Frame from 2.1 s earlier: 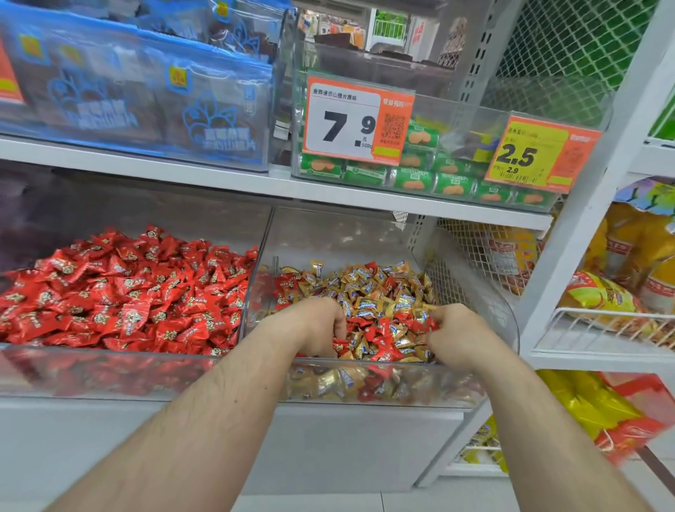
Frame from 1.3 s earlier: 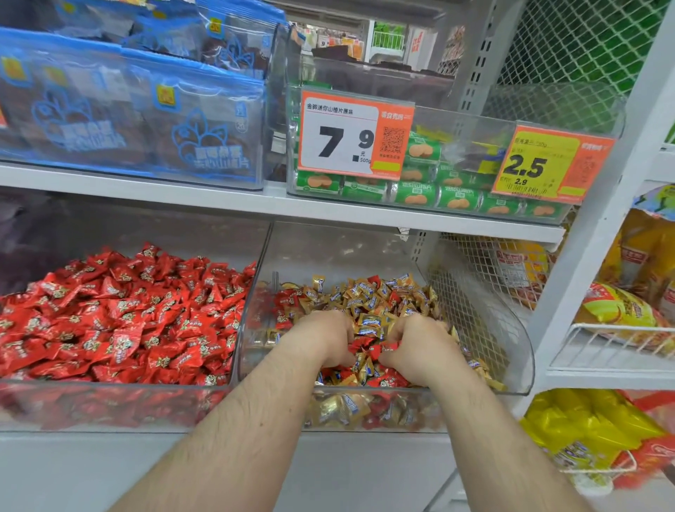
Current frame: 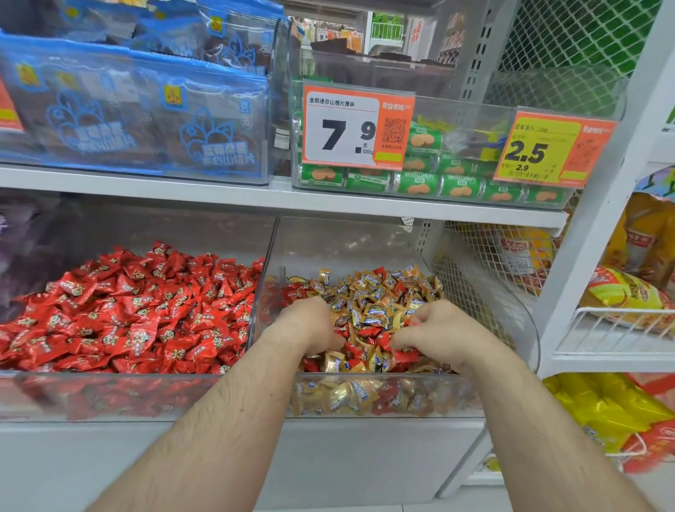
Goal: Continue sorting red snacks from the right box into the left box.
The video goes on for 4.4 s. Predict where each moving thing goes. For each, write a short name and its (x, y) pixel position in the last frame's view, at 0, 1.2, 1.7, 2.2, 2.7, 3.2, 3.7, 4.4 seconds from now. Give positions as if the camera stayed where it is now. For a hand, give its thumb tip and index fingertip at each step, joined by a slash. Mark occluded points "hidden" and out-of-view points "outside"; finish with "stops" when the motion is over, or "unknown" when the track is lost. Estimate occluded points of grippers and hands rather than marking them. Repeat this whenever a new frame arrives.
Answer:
bunch of red wrapped candies: hidden hidden hidden (390, 341) (453, 305) hidden hidden hidden
left hand: (340, 339)/(323, 337) (139, 274)/(129, 247) (296, 294)/(309, 295) (305, 348)/(319, 345) (305, 346)/(308, 351) (327, 326)/(335, 313) (324, 355)/(318, 354) (329, 361)/(320, 350)
right hand: (390, 345)/(417, 336) (165, 268)/(160, 279) (364, 274)/(355, 279) (392, 348)/(393, 340) (450, 323)/(439, 308) (427, 338)/(421, 308) (429, 309)/(428, 312) (399, 346)/(385, 343)

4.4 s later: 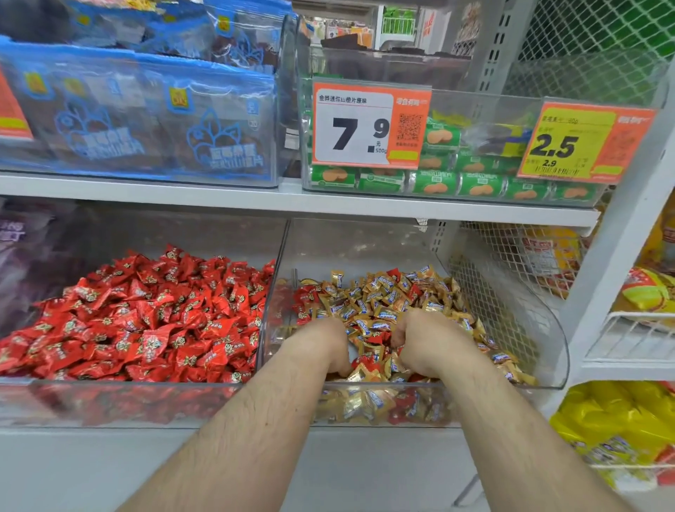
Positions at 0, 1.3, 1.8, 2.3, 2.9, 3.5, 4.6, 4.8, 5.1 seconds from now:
bunch of red wrapped candies: hidden (459, 307) (400, 333) (197, 289) hidden hidden hidden hidden hidden
bunch of red wrapped candies: hidden (364, 336) (294, 271) (166, 268) hidden hidden hidden hidden hidden
bunch of red wrapped candies: hidden hidden hidden hidden hidden hidden (449, 356) (446, 353) (479, 323)
left hand: (342, 367)/(333, 354) (373, 346)/(357, 337) (303, 282)/(290, 264) (177, 280)/(168, 265) (275, 278)/(252, 256) (282, 278)/(261, 257) (338, 355)/(331, 346) (341, 375)/(326, 350) (335, 341)/(340, 336)
right hand: (415, 352)/(400, 349) (425, 304)/(418, 306) (373, 290)/(356, 308) (164, 247)/(171, 270) (339, 312)/(315, 315) (293, 360)/(308, 341) (486, 325)/(474, 330) (442, 372)/(449, 351) (479, 330)/(457, 321)

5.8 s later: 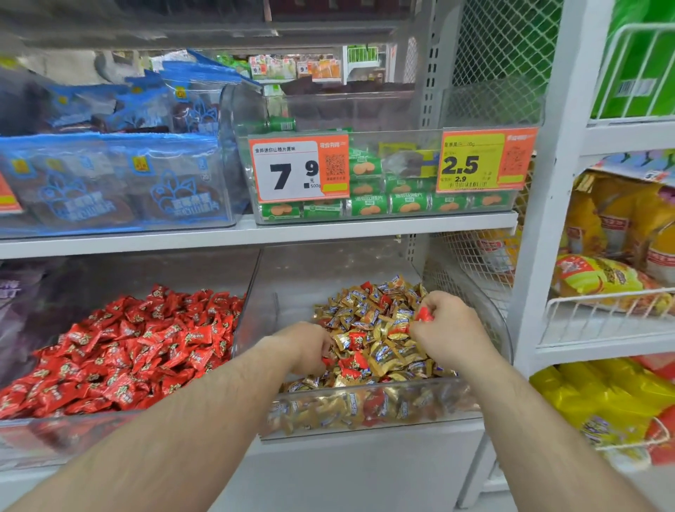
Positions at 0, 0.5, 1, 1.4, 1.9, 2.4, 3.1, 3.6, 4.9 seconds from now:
bunch of red wrapped candies: (424, 315) (409, 318) (349, 344) (321, 310) (180, 299) hidden hidden hidden hidden
bunch of red wrapped candies: (327, 361) (347, 343) (315, 313) (236, 306) (133, 308) hidden hidden hidden hidden
left hand: (320, 364)/(317, 356) (357, 371)/(337, 367) (324, 321)/(310, 325) (233, 293)/(234, 302) (144, 313)/(150, 303) (207, 309)/(212, 277) (308, 325)/(300, 309) (306, 330)/(304, 312) (356, 380)/(362, 379)
right hand: (417, 328)/(417, 319) (392, 332)/(401, 333) (359, 359)/(356, 341) (312, 324)/(318, 322) (169, 315)/(187, 314) (275, 305)/(251, 303) (318, 318)/(306, 323) (325, 384)/(335, 372) (467, 322)/(439, 311)

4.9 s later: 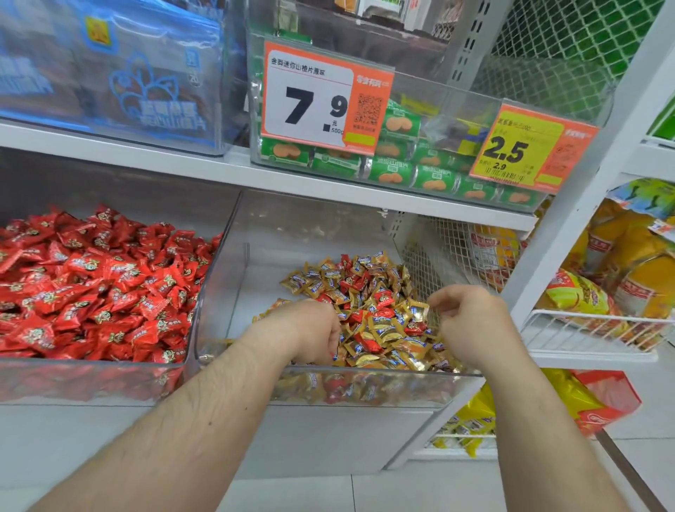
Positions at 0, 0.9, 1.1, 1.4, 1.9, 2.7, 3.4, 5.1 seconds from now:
bunch of red wrapped candies: hidden (361, 330) (360, 332) (402, 285) (428, 291) (407, 297) (415, 295) hidden
left hand: (326, 354)/(332, 355) (303, 336)/(322, 328) (288, 331)/(286, 337) (300, 332)/(300, 326) (299, 341)/(285, 332) (319, 300)/(315, 297) (332, 325)/(335, 323) (139, 286)/(153, 247)
right hand: (452, 317)/(425, 300) (366, 321)/(370, 323) (363, 337)/(363, 341) (399, 287)/(396, 295) (407, 291)/(401, 279) (390, 299)/(395, 306) (414, 277)/(407, 285) (128, 314)/(151, 249)

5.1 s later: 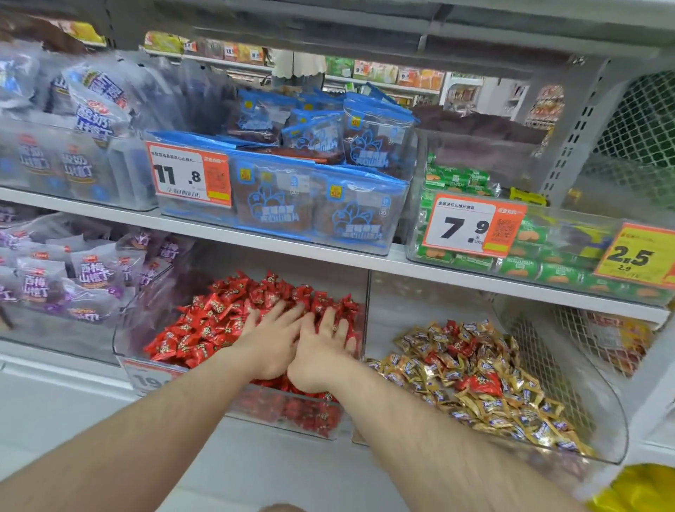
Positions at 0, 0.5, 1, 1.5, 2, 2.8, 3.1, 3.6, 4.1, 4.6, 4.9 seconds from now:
bunch of red wrapped candies: hidden hidden hidden hidden hidden (420, 375) (417, 377) (423, 374) (429, 372) (434, 370) (439, 366)
bunch of red wrapped candies: hidden hidden hidden hidden (505, 380) hidden hidden (489, 398) (527, 376) (538, 366) (530, 363)
left hand: (306, 338)/(312, 308) (297, 341)/(297, 320) (386, 326)/(387, 293) (457, 416)/(455, 413) (456, 448)/(455, 429) (409, 369)/(432, 369) (441, 373)/(441, 374) (455, 453)/(468, 449) (456, 444)/(447, 438) (443, 367)/(450, 359) (446, 355)/(438, 360)

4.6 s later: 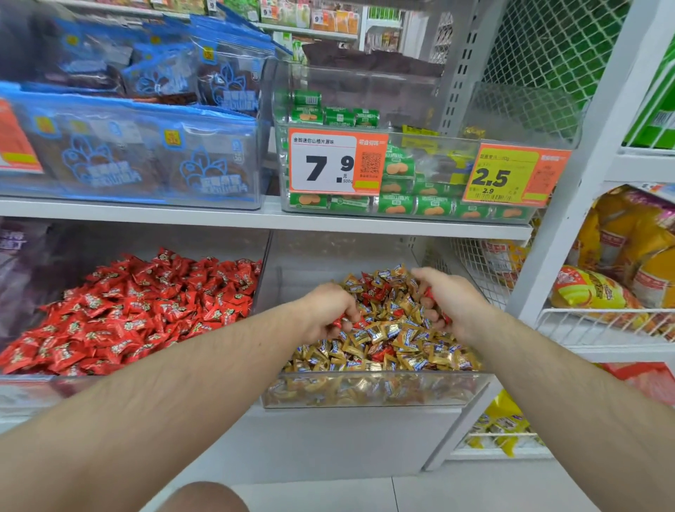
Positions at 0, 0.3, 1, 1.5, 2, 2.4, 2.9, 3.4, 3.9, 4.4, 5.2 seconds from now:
bunch of red wrapped candies: (340, 321) (344, 316) (354, 304) (229, 276) hidden hidden hidden hidden hidden hidden hidden
bunch of red wrapped candies: (431, 299) (425, 298) (411, 296) (277, 296) hidden hidden hidden hidden hidden hidden hidden
red wrapped candy: hidden hidden hidden hidden hidden hidden hidden hidden hidden (372, 282) (412, 283)
left hand: (348, 317)/(354, 308) (356, 305)/(351, 311) (356, 292)/(359, 298) (217, 285)/(223, 263) (166, 310)/(176, 287) (231, 298)/(240, 264) (339, 310)/(352, 301) (345, 305)/(353, 298) (351, 314)/(350, 301) (335, 299)/(337, 292) (351, 322)/(342, 303)
right hand: (412, 273)/(421, 292) (406, 305)/(397, 301) (410, 283)/(410, 298) (265, 263)/(259, 277) (205, 248)/(215, 271) (271, 278)/(256, 298) (400, 293)/(383, 290) (393, 291)/(383, 280) (385, 274)/(379, 282) (376, 285)/(370, 279) (393, 288)/(394, 286)

